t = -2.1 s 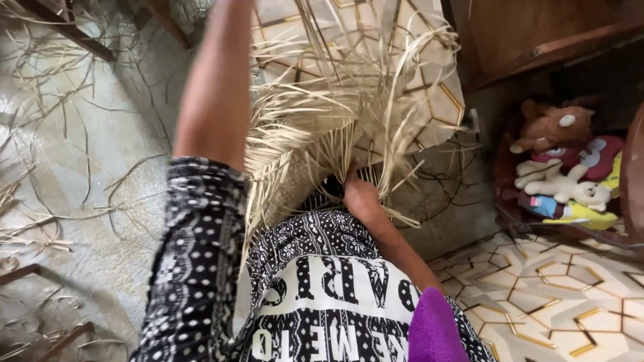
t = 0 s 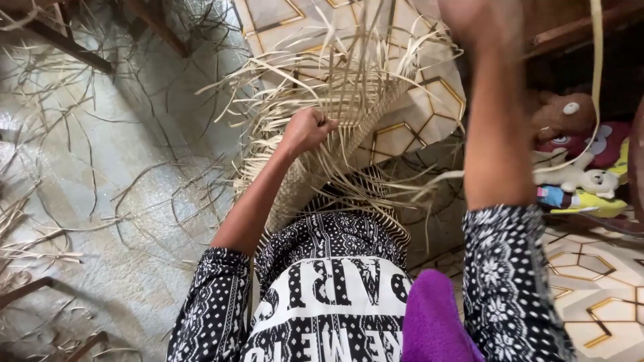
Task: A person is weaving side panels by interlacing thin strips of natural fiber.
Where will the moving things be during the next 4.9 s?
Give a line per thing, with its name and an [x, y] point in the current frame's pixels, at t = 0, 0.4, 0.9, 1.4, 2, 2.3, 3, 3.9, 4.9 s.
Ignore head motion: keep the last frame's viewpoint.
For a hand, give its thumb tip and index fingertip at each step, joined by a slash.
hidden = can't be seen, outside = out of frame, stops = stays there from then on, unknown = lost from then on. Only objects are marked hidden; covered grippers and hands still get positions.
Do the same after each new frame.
partly woven straw basket: [322, 136] [324, 141] [323, 138] [320, 138] [319, 132] [310, 138] [304, 137] [312, 141] [314, 144]
left hand: [339, 132]/[323, 142] [343, 135]/[321, 139] [336, 126]/[323, 127] [333, 119]/[308, 113] [345, 124]/[342, 127] [254, 128]/[257, 127] [283, 125]/[269, 107] [307, 130]/[314, 132] [326, 138]/[328, 137]
right hand: [405, 27]/[422, 19] [360, 125]/[359, 121] [355, 115]/[354, 112] [630, 142]/[626, 153] [353, 115]/[348, 110] [347, 114]/[344, 112] [347, 109]/[348, 99] [323, 104]/[327, 110] [338, 123]/[338, 124]

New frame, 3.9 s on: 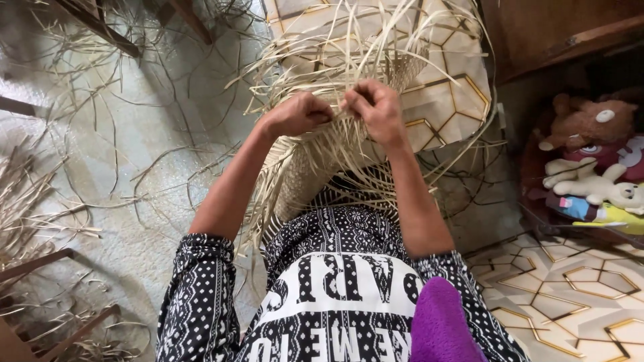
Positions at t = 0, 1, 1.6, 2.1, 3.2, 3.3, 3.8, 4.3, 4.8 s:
left hand: [325, 123]/[332, 124] [343, 132]/[346, 130] [339, 126]/[338, 127] [339, 122]/[330, 125] [344, 128]/[338, 129] [342, 126]/[337, 129] [349, 124]/[336, 130] [331, 118]/[326, 120] [353, 127]/[346, 129]
right hand: [343, 96]/[346, 102] [356, 116]/[356, 117] [343, 115]/[345, 116] [378, 110]/[383, 113] [350, 109]/[353, 113] [348, 115]/[353, 117] [349, 125]/[358, 142] [349, 128]/[351, 134] [360, 117]/[359, 122]

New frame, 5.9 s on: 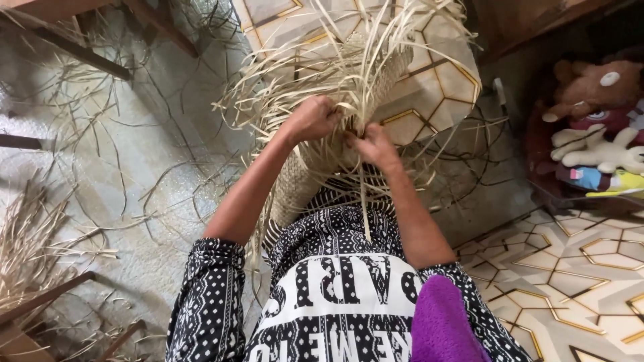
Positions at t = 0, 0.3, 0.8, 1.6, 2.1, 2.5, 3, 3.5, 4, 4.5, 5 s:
left hand: [340, 120]/[331, 124] [341, 124]/[340, 128] [339, 122]/[331, 124] [341, 116]/[335, 121] [345, 119]/[337, 122] [340, 115]/[335, 116] [349, 113]/[345, 114] [349, 112]/[343, 114] [354, 108]/[344, 108] [354, 107]/[349, 105] [353, 115]/[347, 112]
right hand: [343, 129]/[354, 146] [354, 99]/[356, 103] [345, 105]/[349, 111] [346, 129]/[350, 126] [363, 78]/[375, 80] [341, 117]/[345, 119] [348, 124]/[355, 133] [349, 86]/[360, 83] [349, 108]/[352, 107] [353, 123]/[355, 139] [361, 80]/[374, 86]

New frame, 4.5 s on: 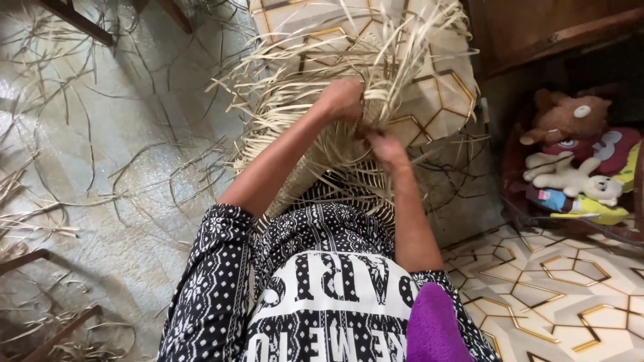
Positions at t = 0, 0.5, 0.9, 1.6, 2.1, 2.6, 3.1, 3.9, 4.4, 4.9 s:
left hand: [357, 107]/[352, 105] [357, 114]/[352, 110] [355, 108]/[347, 106] [359, 113]/[354, 108] [355, 105]/[349, 104] [353, 106]/[349, 107] [356, 108]/[355, 112] [357, 114]/[355, 118] [359, 53]/[357, 66] [244, 9]/[236, 11]
right hand: [361, 121]/[360, 137] [376, 79]/[387, 87] [358, 113]/[362, 120] [364, 102]/[368, 101] [361, 90]/[366, 89] [403, 106]/[450, 82] [367, 145]/[372, 152] [363, 200]/[384, 169] [348, 185]/[349, 194] [345, 180]/[351, 151]

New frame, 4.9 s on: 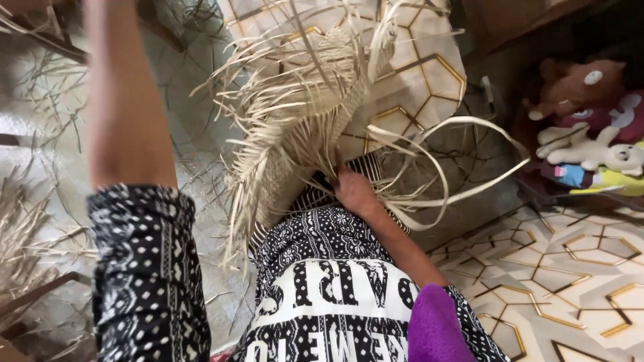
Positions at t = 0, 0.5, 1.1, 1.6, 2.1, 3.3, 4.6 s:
partly woven straw basket: [307, 129] [308, 133] [312, 128] [306, 121] [309, 127] [304, 134] [291, 135]
left hand: [211, 19]/[204, 21] [298, 117]/[298, 116] [347, 53]/[353, 54] [343, 105]/[353, 88] [364, 152]/[360, 146] [304, 115]/[299, 131] [289, 114]/[292, 114]
right hand: [333, 182]/[337, 152] [321, 176]/[333, 155] [325, 176]/[331, 168] [369, 140]/[361, 148] [344, 98]/[346, 103] [332, 108]/[328, 110] [314, 121]/[312, 121]

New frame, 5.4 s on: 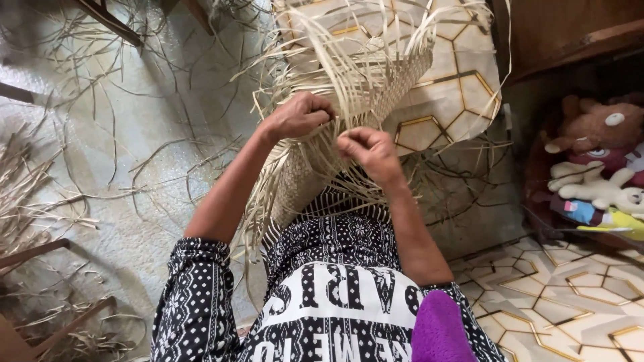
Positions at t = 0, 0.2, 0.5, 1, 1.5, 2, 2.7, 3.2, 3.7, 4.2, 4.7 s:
left hand: [332, 119]/[332, 127] [335, 123]/[331, 125] [346, 130]/[339, 131] [343, 126]/[336, 129] [335, 124]/[332, 127] [339, 121]/[338, 126] [344, 121]/[340, 125] [348, 124]/[343, 126] [350, 125]/[339, 129] [351, 133]/[346, 133] [353, 134]/[345, 133]
right hand: [338, 139]/[340, 139] [362, 131]/[363, 132] [353, 133]/[352, 151] [405, 89]/[408, 90] [351, 119]/[358, 120] [345, 128]/[348, 125] [345, 132]/[352, 142] [378, 96]/[377, 101] [369, 127]/[372, 131] [367, 115]/[371, 124] [359, 115]/[361, 119]

